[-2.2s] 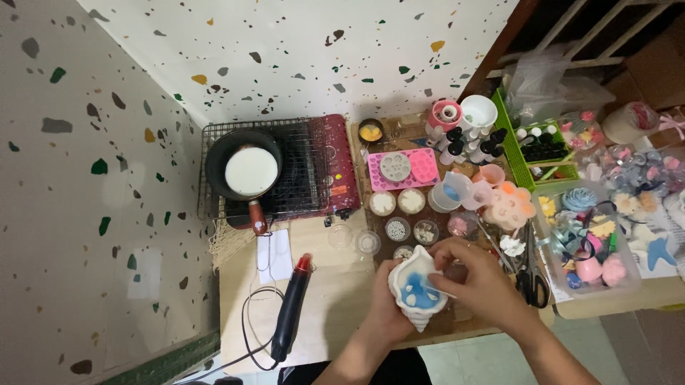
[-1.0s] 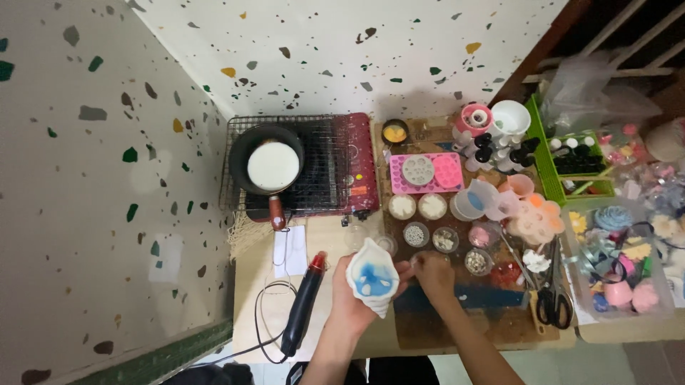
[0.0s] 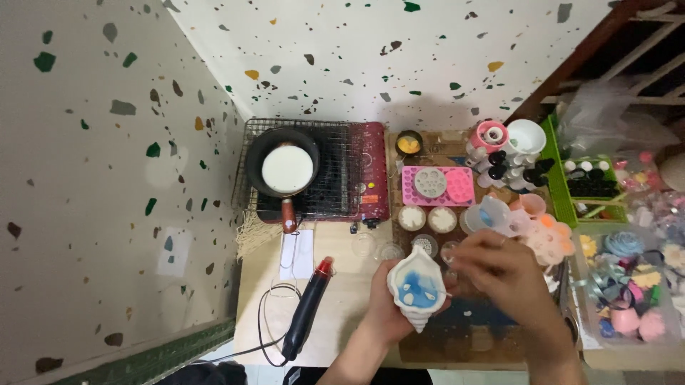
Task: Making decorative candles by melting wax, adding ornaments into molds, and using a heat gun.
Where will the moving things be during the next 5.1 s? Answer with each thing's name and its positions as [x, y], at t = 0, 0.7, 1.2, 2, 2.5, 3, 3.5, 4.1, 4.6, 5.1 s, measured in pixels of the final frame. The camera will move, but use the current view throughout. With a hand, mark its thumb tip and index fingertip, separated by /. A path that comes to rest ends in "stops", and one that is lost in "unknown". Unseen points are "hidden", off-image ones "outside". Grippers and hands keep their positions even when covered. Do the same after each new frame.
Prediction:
white shell-shaped candle dish with blue wax: [416, 288] [436, 300] [436, 298] [439, 298] [440, 299] [442, 300] [457, 320] [458, 319] [455, 317] [429, 300]
left hand: [399, 261]/[437, 263] [420, 267]/[457, 269] [420, 268]/[462, 274] [423, 268]/[464, 275] [420, 268]/[469, 277] [420, 272]/[471, 278] [440, 283]/[484, 296] [441, 282]/[468, 293] [439, 280]/[463, 291] [412, 268]/[455, 280]
right hand: [462, 257]/[455, 244] [449, 288]/[437, 265] [476, 272]/[477, 262] [460, 332]/[458, 303] [456, 335]/[459, 310] [458, 344]/[456, 317] [494, 298]/[500, 258] [463, 300]/[468, 264] [462, 298]/[468, 265] [551, 285]/[547, 280]

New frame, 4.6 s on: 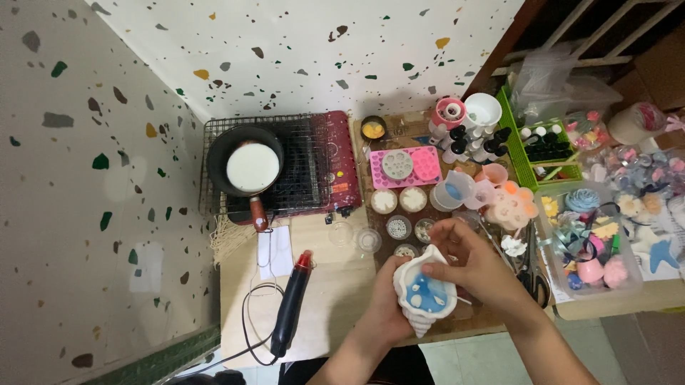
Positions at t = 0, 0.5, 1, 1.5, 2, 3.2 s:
white shell-shaped candle dish with blue wax: [425, 290] [400, 277] [389, 294] [388, 289] [393, 296] [420, 294]
black heat gun with red nozzle: [291, 305] [291, 305] [291, 305] [291, 305] [291, 305] [309, 308]
left hand: [407, 257]/[429, 263] [381, 249]/[422, 254] [370, 268]/[406, 275] [370, 264]/[403, 268] [373, 275]/[397, 281] [309, 336]/[293, 312]
right hand: [426, 270]/[429, 237] [513, 247]/[509, 243] [460, 227]/[464, 221] [467, 230]/[468, 232] [471, 226]/[475, 224] [432, 364]/[434, 357]

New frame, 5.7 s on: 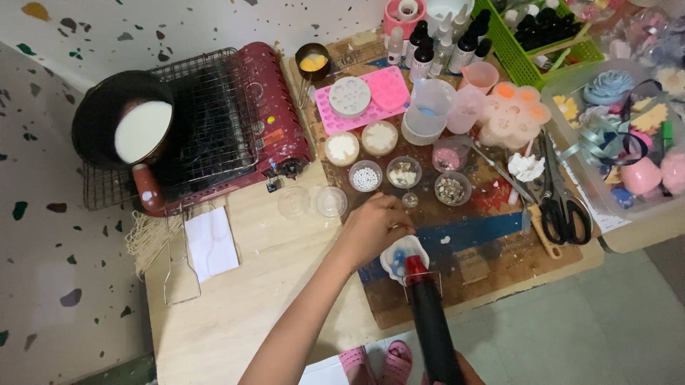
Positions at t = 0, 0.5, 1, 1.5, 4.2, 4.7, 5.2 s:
black heat gun with red nozzle: hidden hidden [432, 316] [432, 314] hidden [445, 338] [407, 327]

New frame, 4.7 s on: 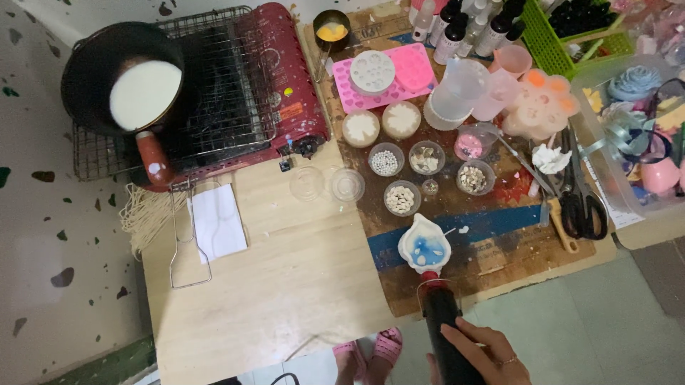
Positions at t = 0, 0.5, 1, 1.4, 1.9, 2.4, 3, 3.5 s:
black heat gun with red nozzle: [447, 334] [419, 325] [463, 231] [457, 230] [455, 232] [473, 248] [489, 270] [474, 241]
right hand: [438, 369]/[443, 326] [430, 323]/[420, 294] [439, 259]/[441, 214] [433, 258]/[438, 218] [440, 261]/[443, 228] [446, 262]/[452, 226] [457, 296]/[470, 263] [443, 260]/[453, 228]

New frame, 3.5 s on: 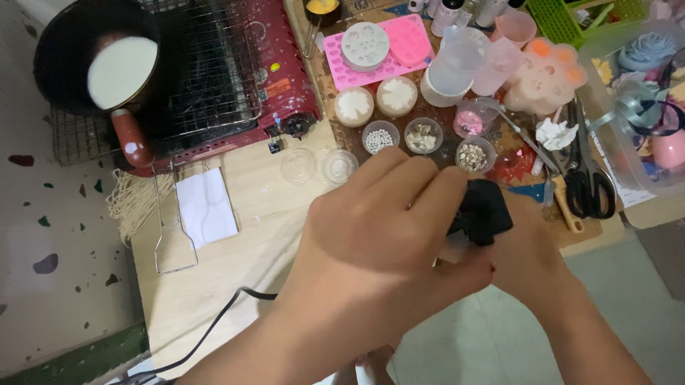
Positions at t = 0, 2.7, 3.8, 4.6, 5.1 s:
black heat gun with red nozzle: [475, 215] [239, 281] stops
left hand: [481, 261]/[465, 205] [264, 327]/[225, 309] [263, 329]/[225, 303] stops
right hand: [443, 238]/[454, 206] [491, 146]/[490, 141] [416, 240]/[410, 231] [433, 226]/[428, 218] [432, 240]/[427, 233]

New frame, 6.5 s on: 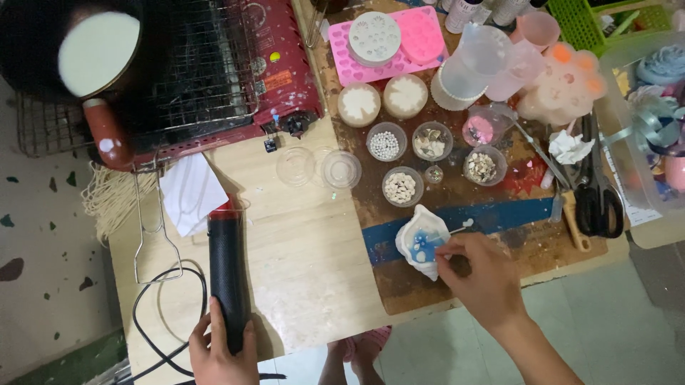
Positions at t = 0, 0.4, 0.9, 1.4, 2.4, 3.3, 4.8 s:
left hand: [250, 328]/[212, 300] [250, 328]/[212, 300] [249, 328]/[208, 302] [240, 343]/[215, 335] [247, 349]/[230, 342] [252, 360]/[235, 350] [246, 372]/[244, 358]
right hand: [441, 261]/[451, 246] [451, 271]/[451, 257] [458, 247]/[450, 228] [466, 185]/[466, 174] [481, 200]/[489, 184] [437, 243]/[459, 233] [431, 260]/[455, 256]

